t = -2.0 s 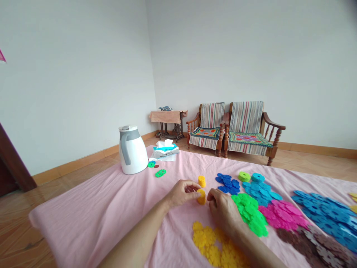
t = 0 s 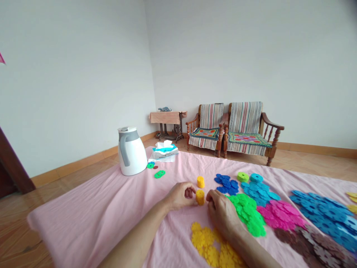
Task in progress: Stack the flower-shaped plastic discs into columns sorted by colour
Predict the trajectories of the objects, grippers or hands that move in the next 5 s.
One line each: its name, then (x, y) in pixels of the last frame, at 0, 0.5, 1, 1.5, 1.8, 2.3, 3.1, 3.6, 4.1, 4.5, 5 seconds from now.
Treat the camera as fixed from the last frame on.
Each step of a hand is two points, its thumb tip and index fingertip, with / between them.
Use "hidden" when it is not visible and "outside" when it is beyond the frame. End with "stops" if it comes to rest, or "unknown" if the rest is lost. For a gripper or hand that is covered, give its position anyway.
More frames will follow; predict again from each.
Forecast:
yellow flower disc: hidden hidden hidden hidden hidden hidden hidden (232, 248) (185, 195) (188, 198) (188, 197)
left hand: (200, 204)/(197, 195) (201, 203)/(194, 199) (200, 205)/(193, 201) (199, 206)/(194, 202) (198, 204)/(194, 202) (196, 188)/(194, 192) outside/(244, 253) (233, 263)/(237, 249) (186, 198)/(186, 197) (187, 201)/(189, 200) (195, 240)/(203, 232)
right hand: (215, 203)/(208, 203) (214, 202)/(207, 201) (214, 202)/(206, 201) (211, 198)/(204, 200) (211, 200)/(204, 199) (220, 195)/(213, 190) (251, 227)/(244, 224) (251, 227)/(243, 225) (250, 226)/(242, 225) stops

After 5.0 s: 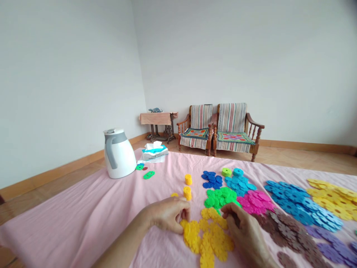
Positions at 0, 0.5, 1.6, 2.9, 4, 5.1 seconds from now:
yellow flower disc: hidden (184, 220) (178, 210) hidden hidden hidden
left hand: (180, 233)/(188, 225) (180, 226)/(188, 226) (175, 215)/(179, 209) (179, 206)/(179, 204) (179, 190)/(178, 194) (175, 203)/(181, 194)

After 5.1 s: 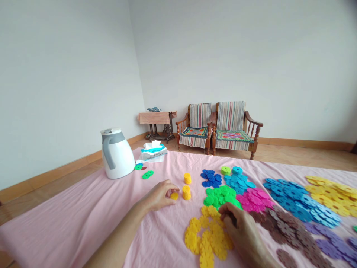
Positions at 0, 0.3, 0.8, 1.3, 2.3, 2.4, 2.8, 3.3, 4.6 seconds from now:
yellow flower disc: hidden hidden hidden hidden (182, 228) (181, 224) (173, 194) stops
left hand: (174, 202)/(180, 193) (173, 200)/(179, 197) (174, 199)/(178, 193) (193, 257)/(198, 230) (181, 240)/(186, 229) (178, 230)/(185, 224) (172, 197)/(178, 193) (174, 199)/(179, 196) (188, 239)/(194, 230)

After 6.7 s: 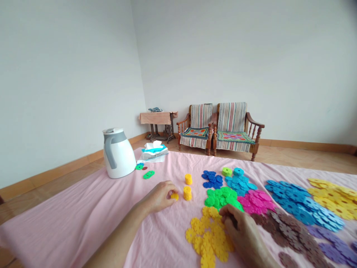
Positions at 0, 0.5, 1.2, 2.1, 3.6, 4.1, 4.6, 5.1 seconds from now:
yellow flower disc: (190, 235) (190, 235) (191, 235) (183, 220) (174, 195) stops
yellow flower disc: hidden hidden hidden (195, 216) (195, 216) (195, 216) (196, 216) (190, 221)
left hand: (174, 200)/(179, 197) (179, 206)/(181, 206) (188, 246)/(195, 237) (179, 225)/(184, 219) (172, 199)/(179, 197) (176, 197)/(178, 198) (192, 224)/(204, 216) (185, 226)/(191, 220)

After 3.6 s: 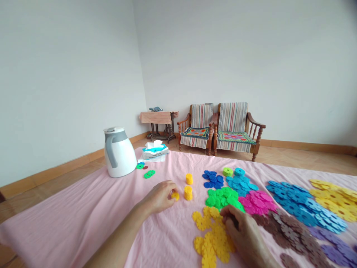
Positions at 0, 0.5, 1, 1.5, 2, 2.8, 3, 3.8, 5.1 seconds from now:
yellow flower disc: (196, 216) (196, 216) (196, 216) (190, 220) (177, 197) (175, 195) (175, 195) (176, 195) (179, 199)
left hand: (173, 198)/(180, 196) (177, 197)/(178, 198) (193, 224)/(205, 216) (186, 225)/(191, 220) (173, 201)/(181, 196) (173, 198)/(180, 196) (174, 198)/(180, 196) (175, 201)/(182, 193) (179, 204)/(184, 201)

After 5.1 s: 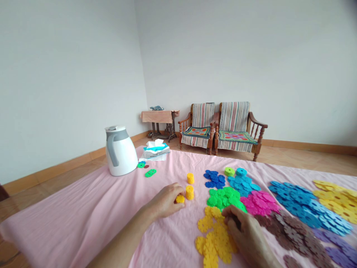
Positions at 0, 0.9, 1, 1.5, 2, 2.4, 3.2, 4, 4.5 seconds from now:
yellow flower disc: hidden hidden hidden hidden (202, 223) (202, 224) (179, 198) stops
left hand: (181, 204)/(185, 201) (180, 204)/(185, 201) (180, 204)/(185, 200) (183, 202)/(184, 197) (205, 237)/(206, 220) (207, 235)/(209, 226) (178, 202)/(187, 199) (178, 203)/(188, 201) (179, 205)/(185, 202)

